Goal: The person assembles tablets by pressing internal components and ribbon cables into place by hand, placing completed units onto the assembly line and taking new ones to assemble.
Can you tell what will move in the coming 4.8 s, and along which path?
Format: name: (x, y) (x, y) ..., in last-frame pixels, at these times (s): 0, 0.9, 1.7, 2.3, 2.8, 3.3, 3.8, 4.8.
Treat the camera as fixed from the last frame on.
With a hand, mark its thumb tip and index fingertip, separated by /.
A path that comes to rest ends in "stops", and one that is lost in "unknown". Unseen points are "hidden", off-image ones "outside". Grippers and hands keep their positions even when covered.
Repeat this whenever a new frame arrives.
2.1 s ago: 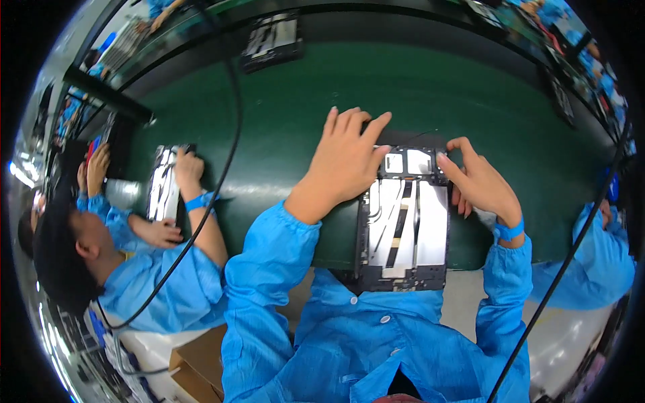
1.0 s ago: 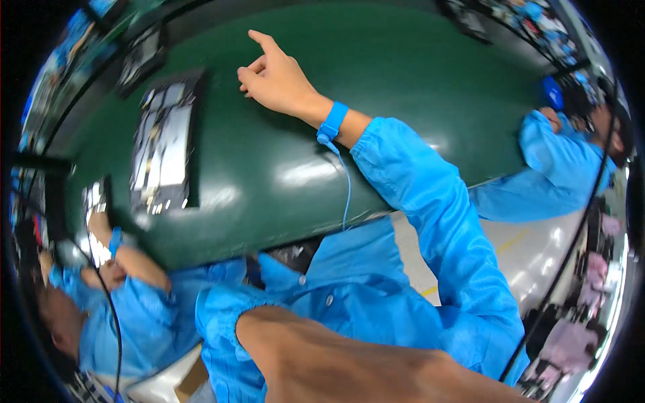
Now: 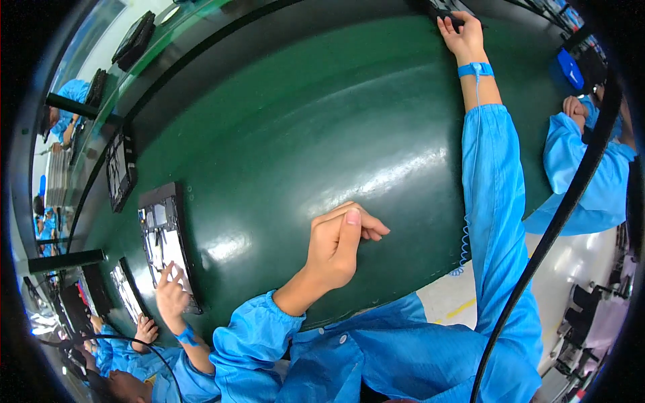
open tablet chassis with ribbon cables: (450, 8) (328, 205) (334, 271) (361, 249) (381, 248) (370, 241) stops
left hand: (354, 209)/(380, 232) (245, 151)/(276, 158) (303, 178)/(300, 160) (385, 335)/(419, 299) (379, 292)/(405, 251) (303, 205)/(313, 163) (309, 224)/(329, 165) (308, 229)/(337, 162)
right hand: (453, 11)/(455, 14) (386, 148)/(372, 155) (368, 99)/(366, 84) (342, 121)/(333, 123) (352, 141)/(341, 132) (354, 167)/(354, 164) (357, 164)/(358, 160) (357, 159)/(361, 158)

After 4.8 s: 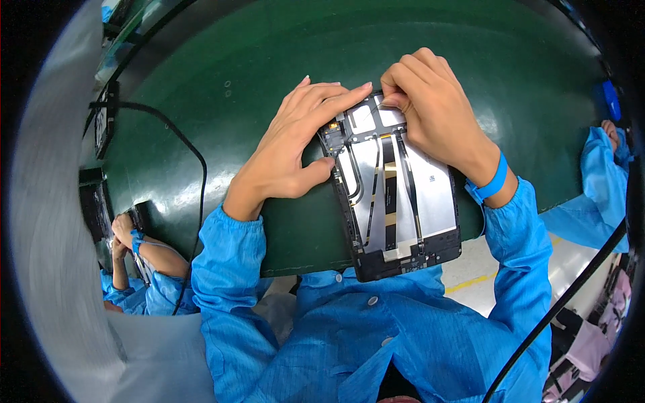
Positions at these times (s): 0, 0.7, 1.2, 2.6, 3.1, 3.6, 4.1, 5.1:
left hand: (325, 164)/(370, 94) (321, 167)/(356, 89) (321, 167)/(360, 95) (326, 167)/(360, 105) (332, 164)/(360, 106) (324, 172)/(332, 162) stops
right hand: (391, 97)/(396, 95) (386, 100)/(392, 99) (385, 100)/(391, 100) (415, 121)/(400, 126) (414, 120)/(401, 125) (407, 141)/(402, 148) stops

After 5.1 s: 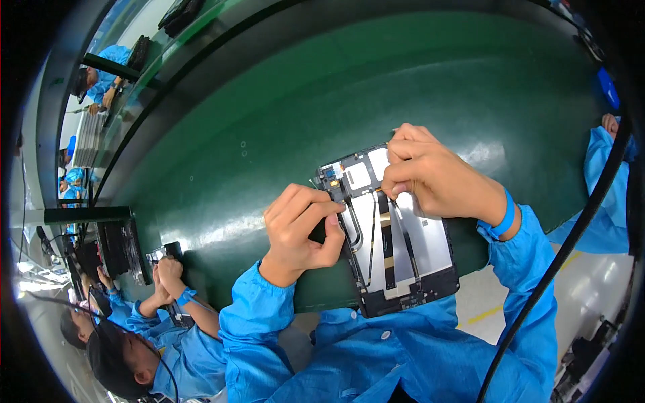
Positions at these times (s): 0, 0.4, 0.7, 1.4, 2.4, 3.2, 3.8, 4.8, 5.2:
left hand: (327, 218)/(337, 208) (335, 223)/(342, 209) (337, 221)/(342, 210) (322, 218)/(333, 207) (337, 223)/(338, 210) (336, 231)/(343, 216) (382, 256)/(381, 226) (373, 229)/(371, 217) (372, 219)/(369, 206)
right hand: (404, 186)/(399, 195) (408, 179)/(401, 187) (410, 180)/(401, 188) (409, 180)/(406, 185) (414, 177)/(404, 182) (400, 173)/(399, 172) (399, 162)/(399, 154) (415, 172)/(409, 167) (415, 171)/(409, 166)

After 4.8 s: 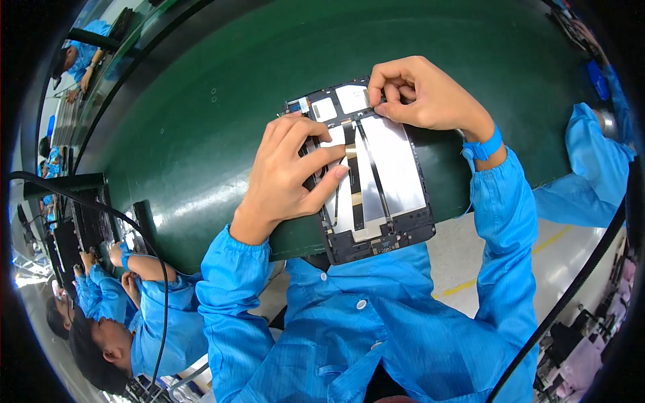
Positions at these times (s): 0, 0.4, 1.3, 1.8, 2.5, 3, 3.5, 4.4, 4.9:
left hand: (339, 168)/(337, 155) (339, 159)/(335, 142) (328, 154)/(352, 134) (327, 142)/(335, 142) (342, 143)/(375, 120) (342, 142)/(368, 118) (344, 143)/(370, 123) (348, 150)/(365, 130) (346, 156)/(366, 131)
right hand: (384, 112)/(378, 107) (384, 112)/(378, 107) (382, 111)/(377, 107) (389, 108)/(377, 101) (389, 107)/(370, 96) (389, 110)/(369, 99) (374, 102)/(367, 94) (357, 98)/(350, 88) (354, 98)/(346, 91)

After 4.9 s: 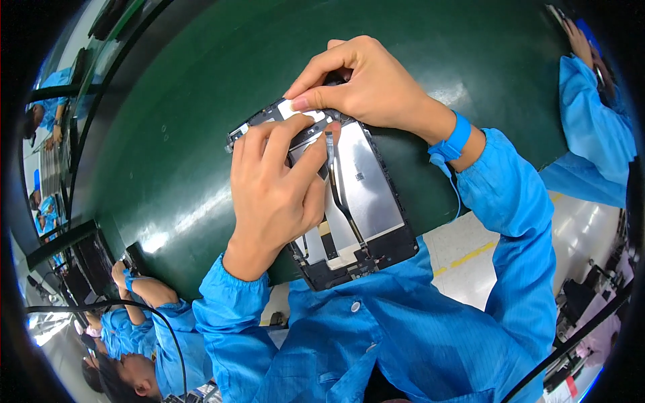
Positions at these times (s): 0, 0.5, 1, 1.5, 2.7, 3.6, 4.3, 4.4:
open tablet chassis with ribbon cables: (324, 191) (323, 185) (321, 181) (319, 178) (314, 194) stops
left hand: (306, 171)/(323, 140) (298, 162)/(322, 130) (285, 157)/(319, 127) (297, 161)/(325, 131) (255, 221)/(259, 209) (279, 254)/(277, 237) (291, 265)/(293, 248) (292, 265)/(293, 249)
right hand: (301, 104)/(292, 96) (295, 98)/(286, 92) (343, 114)/(289, 77) (347, 125)/(289, 89) (311, 152)/(291, 147) (305, 223)/(294, 220) (313, 211)/(295, 210) (307, 209)/(288, 207)

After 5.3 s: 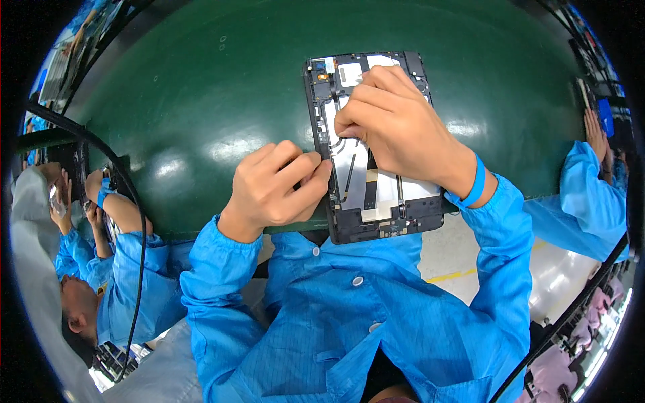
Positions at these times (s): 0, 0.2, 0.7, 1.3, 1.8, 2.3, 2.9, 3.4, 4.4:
left hand: (305, 187)/(326, 165) (305, 178)/(326, 158) (306, 169)/(321, 155) (305, 170)/(321, 155) (306, 166)/(322, 152) (306, 165)/(321, 151) (308, 163)/(320, 149) (308, 155)/(320, 145) (306, 122)/(315, 113)
right hand: (351, 132)/(350, 128) (350, 130)/(350, 127) (349, 131)/(349, 127) (348, 131)/(348, 128) (346, 130)/(346, 126) (345, 130)/(345, 126) (340, 118)/(337, 112) (334, 108)/(333, 98) (331, 92)/(324, 83)

